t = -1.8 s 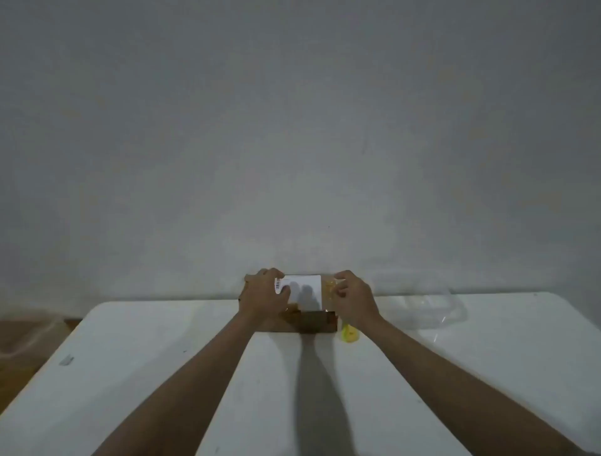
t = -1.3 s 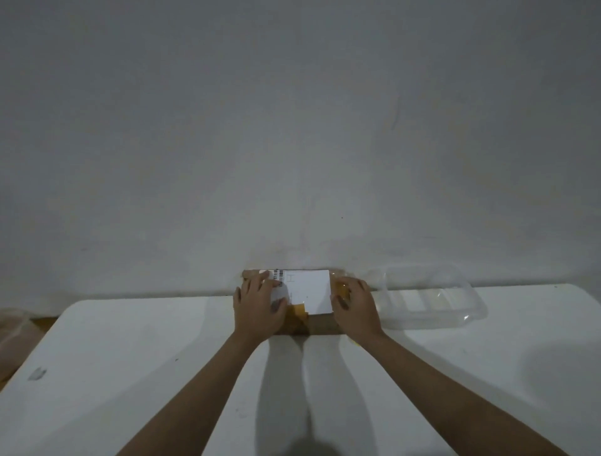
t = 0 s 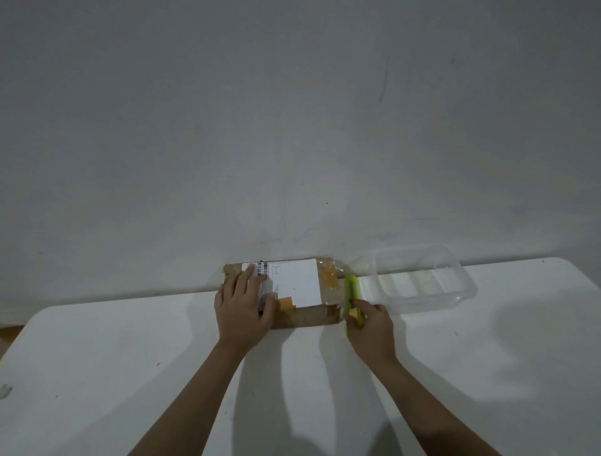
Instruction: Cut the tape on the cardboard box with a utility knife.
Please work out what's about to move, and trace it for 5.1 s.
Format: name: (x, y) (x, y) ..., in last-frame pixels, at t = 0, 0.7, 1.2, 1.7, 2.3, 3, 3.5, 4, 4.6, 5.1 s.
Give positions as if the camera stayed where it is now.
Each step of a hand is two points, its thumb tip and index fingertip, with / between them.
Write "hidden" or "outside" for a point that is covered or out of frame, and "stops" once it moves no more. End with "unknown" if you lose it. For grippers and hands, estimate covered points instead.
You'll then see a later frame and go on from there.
brown cardboard box with white label: (283, 292) (283, 292) (279, 292) (280, 294) (287, 365) (298, 376) (297, 381) stops
yellow-green utility knife: (354, 300) (327, 277) (328, 282) (326, 285) (352, 363) (411, 378) (420, 393) (426, 395) (411, 387) (408, 385)
left hand: (269, 294)/(264, 280) (269, 294)/(263, 280) (265, 297)/(251, 278) (267, 297)/(250, 273) (276, 375)/(254, 341) (282, 393)/(258, 356) (339, 393)/(322, 341) (340, 394)/(321, 343) (336, 390)/(320, 343) (335, 388)/(321, 343)
right hand: (352, 316)/(351, 300) (324, 297)/(322, 280) (319, 294)/(324, 285) (313, 292)/(320, 259) (336, 369)/(343, 323) (402, 390)/(400, 348) (422, 396)/(412, 361) (422, 392)/(418, 365) (406, 380)/(402, 359) (412, 387)/(403, 364)

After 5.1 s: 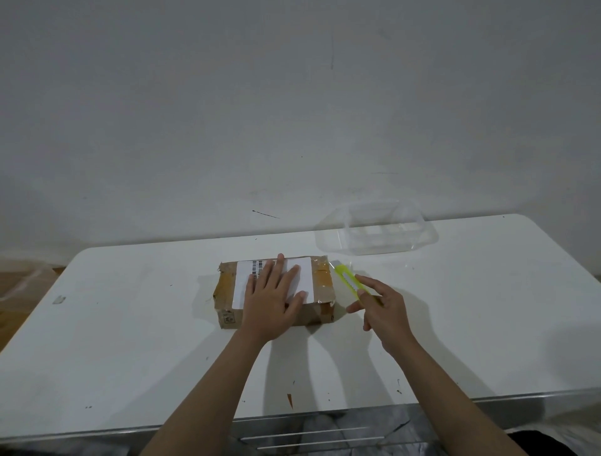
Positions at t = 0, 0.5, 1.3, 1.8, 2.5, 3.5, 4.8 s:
brown cardboard box with white label: (274, 291) (274, 291) (274, 291) (274, 291) (276, 290) (283, 302) (282, 300)
yellow-green utility knife: (354, 284) (351, 282) (353, 290) (356, 296) (366, 313) (330, 270) (330, 309)
left hand: (301, 290)/(295, 264) (301, 290)/(295, 264) (302, 290)/(295, 265) (302, 289)/(295, 265) (303, 288)/(295, 263) (293, 307)/(285, 273) (296, 304)/(287, 270)
right hand: (360, 290)/(356, 275) (359, 291)/(353, 271) (363, 295)/(351, 276) (366, 302)/(354, 284) (376, 317)/(365, 299) (333, 274)/(327, 272) (343, 312)/(330, 301)

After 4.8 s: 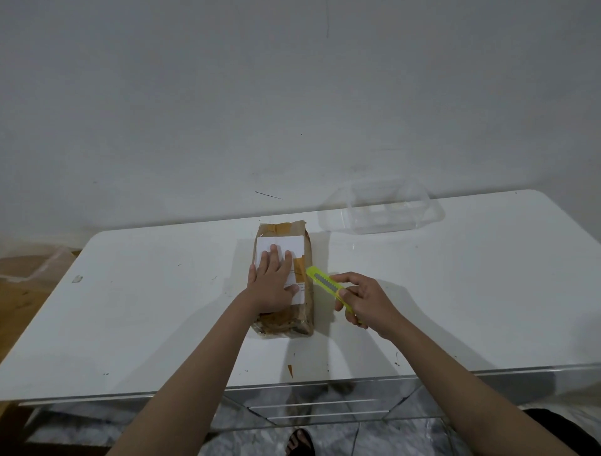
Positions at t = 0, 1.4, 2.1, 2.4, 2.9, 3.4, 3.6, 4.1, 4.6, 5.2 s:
brown cardboard box with white label: (283, 277) (267, 270) (259, 272) stops
yellow-green utility knife: (329, 285) (343, 263) (338, 278) (340, 272) (331, 263) (329, 265) (329, 270) (336, 286) (333, 266) (325, 265)
left hand: (296, 282)/(288, 248) (300, 279)/(287, 253) (302, 271)/(299, 246) (304, 270)/(298, 246) (299, 274)/(295, 248) (307, 274)/(296, 248) stops
right hand: (341, 289)/(330, 278) (343, 266)/(339, 264) (349, 284)/(342, 273) (347, 279)/(340, 266) (339, 271)/(336, 265) (338, 276)/(334, 270) (338, 283)/(336, 280) (343, 287)/(339, 279) (342, 273)/(335, 261) (334, 280)/(333, 277)

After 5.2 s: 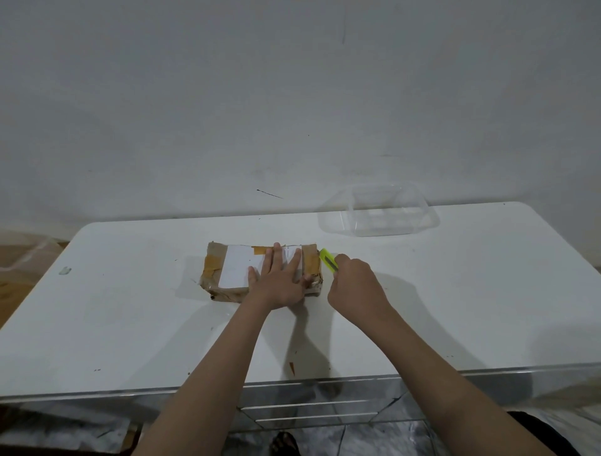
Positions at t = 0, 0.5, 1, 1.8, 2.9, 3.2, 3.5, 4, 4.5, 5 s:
yellow-green utility knife: (332, 263) (335, 273) (340, 287) (339, 278) (348, 261) (321, 255) (326, 261) (336, 256) (339, 231) (334, 225)
left hand: (309, 274)/(298, 247) (309, 274)/(298, 248) (309, 273)/(299, 248) (308, 273)/(299, 248) (305, 287)/(306, 256) (298, 297)/(309, 263) (300, 296)/(309, 263) (302, 297)/(308, 264) (298, 272)/(273, 242) (297, 275)/(276, 252)
right hand: (340, 279)/(339, 275) (344, 281)/(341, 275) (346, 294)/(344, 289) (345, 284)/(343, 278) (341, 271)/(350, 281) (332, 258)/(328, 266) (336, 265)/(329, 256) (346, 265)/(337, 250) (340, 239)/(345, 230) (334, 237)/(345, 230)

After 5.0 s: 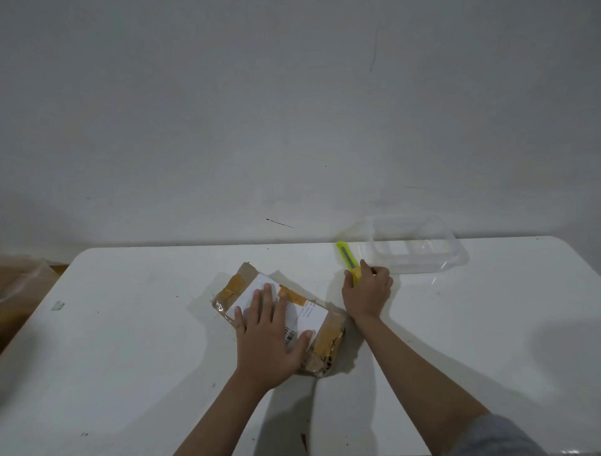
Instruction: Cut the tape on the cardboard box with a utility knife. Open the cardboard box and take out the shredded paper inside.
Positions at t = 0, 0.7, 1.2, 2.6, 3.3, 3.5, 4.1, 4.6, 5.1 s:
brown cardboard box with white label: (279, 320) (279, 316) (277, 315) (295, 314) (296, 311) (296, 315) (294, 316) (293, 306) (297, 312)
left hand: (310, 329)/(286, 295) (291, 335)/(290, 286) (288, 334)/(279, 296) (267, 326)/(248, 296) (264, 311)/(255, 301) (257, 298)/(254, 301) (265, 311)/(232, 279) (265, 300)/(246, 270) (267, 289)/(261, 270)
right hand: (349, 275)/(361, 266) (304, 332)/(306, 320) (292, 272)/(296, 247) (328, 317)/(344, 295) (326, 304)/(344, 297) (330, 291)/(344, 290) (331, 292)/(361, 267) (328, 273)/(344, 243) (328, 281)/(335, 262)

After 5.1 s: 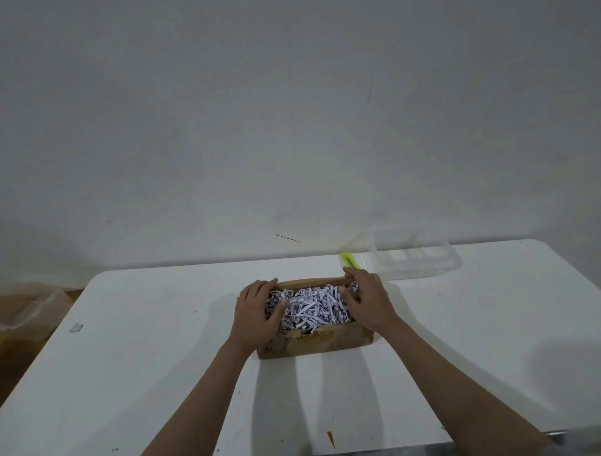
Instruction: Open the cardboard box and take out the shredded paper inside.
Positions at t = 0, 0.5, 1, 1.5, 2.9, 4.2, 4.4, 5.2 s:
left hand: (286, 297)/(277, 281) (286, 283)/(288, 278) (278, 284)/(283, 276) (277, 288)/(287, 284) (298, 290)/(296, 284) (297, 287)/(295, 293) (308, 329)/(311, 308) (307, 334)/(303, 298)
right hand: (341, 286)/(344, 269) (330, 277)/(323, 268) (329, 287)/(330, 261) (327, 280)/(322, 265) (315, 310)/(317, 283) (315, 316)/(317, 292) (315, 323)/(313, 298) (317, 330)/(312, 306)

